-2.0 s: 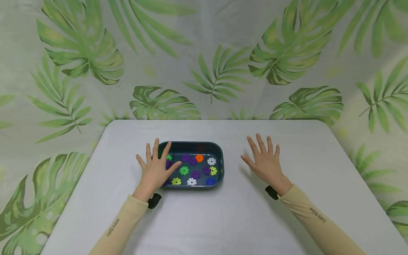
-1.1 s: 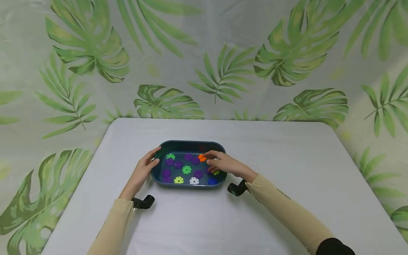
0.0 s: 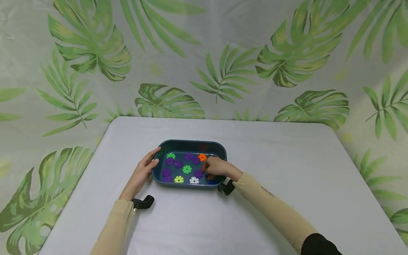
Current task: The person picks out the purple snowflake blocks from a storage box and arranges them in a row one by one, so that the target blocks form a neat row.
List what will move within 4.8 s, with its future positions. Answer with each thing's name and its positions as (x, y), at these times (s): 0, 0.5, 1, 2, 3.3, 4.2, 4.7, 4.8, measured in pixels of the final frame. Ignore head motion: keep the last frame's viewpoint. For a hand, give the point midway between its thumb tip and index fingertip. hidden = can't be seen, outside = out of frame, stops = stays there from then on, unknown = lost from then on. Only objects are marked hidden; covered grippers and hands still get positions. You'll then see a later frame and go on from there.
purple snowflake block: hidden (206, 167) (231, 155) hidden hidden (236, 164) stops
purple snowflake block: (198, 174) (198, 174) (198, 174) (198, 174) (206, 165) (245, 165) stops
right hand: (207, 172) (205, 167) (233, 151) (214, 157) (209, 161) (246, 155) (209, 147) (202, 149)

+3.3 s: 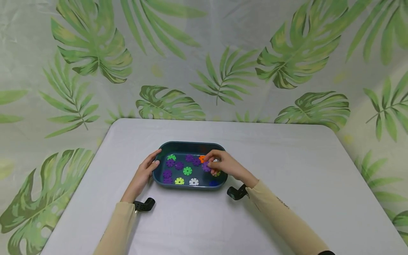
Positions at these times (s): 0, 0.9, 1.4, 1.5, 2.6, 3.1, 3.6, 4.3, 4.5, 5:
purple snowflake block: (207, 166) (246, 166) stops
purple snowflake block: (196, 161) (196, 161) (196, 161) (196, 161) (197, 160) (240, 155) (257, 168) stops
right hand: (209, 162) (246, 157) (210, 148) (203, 150) (201, 155) (243, 151) (260, 161) (202, 149) (191, 152) (191, 162)

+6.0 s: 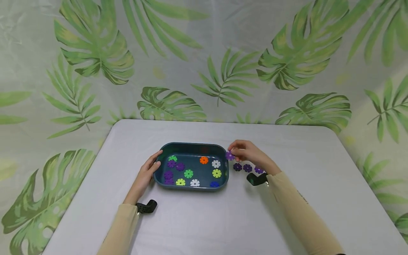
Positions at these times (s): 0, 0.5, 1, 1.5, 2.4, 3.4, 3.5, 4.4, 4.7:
purple snowflake block: (230, 155) (270, 170) stops
purple snowflake block: (180, 166) (180, 166) (180, 166) (180, 166) (177, 169) (188, 160) (196, 157) (281, 171) (281, 172)
right hand: (232, 151) (272, 165) (250, 153) (193, 151) (181, 164) (191, 156) (199, 153) (283, 166) (270, 158)

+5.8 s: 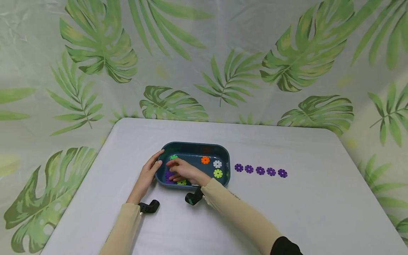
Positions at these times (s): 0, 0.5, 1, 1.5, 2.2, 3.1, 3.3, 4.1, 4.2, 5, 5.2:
purple snowflake block: (169, 174) (169, 174) (169, 174) (171, 172) (232, 155) (293, 174) stops
purple snowflake block: (170, 181) (170, 181) (170, 181) (170, 181) (170, 181) (170, 181) (170, 181) (170, 181) (170, 181) (179, 174) (190, 167)
right hand: (172, 166) (171, 169) (172, 170) (175, 169) (235, 151) (292, 164) (272, 155) (173, 174) (172, 175) (182, 169) (193, 163)

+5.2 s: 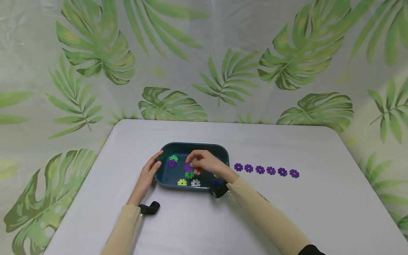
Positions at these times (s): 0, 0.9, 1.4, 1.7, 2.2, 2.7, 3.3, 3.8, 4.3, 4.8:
purple snowflake block: (189, 168) (297, 170) (302, 172) (305, 173) stops
purple snowflake block: (171, 164) (171, 164) (171, 164) (171, 164) (171, 164) (171, 164) (171, 166) (169, 162) (189, 151) (248, 147)
right hand: (192, 163) (299, 166) unknown

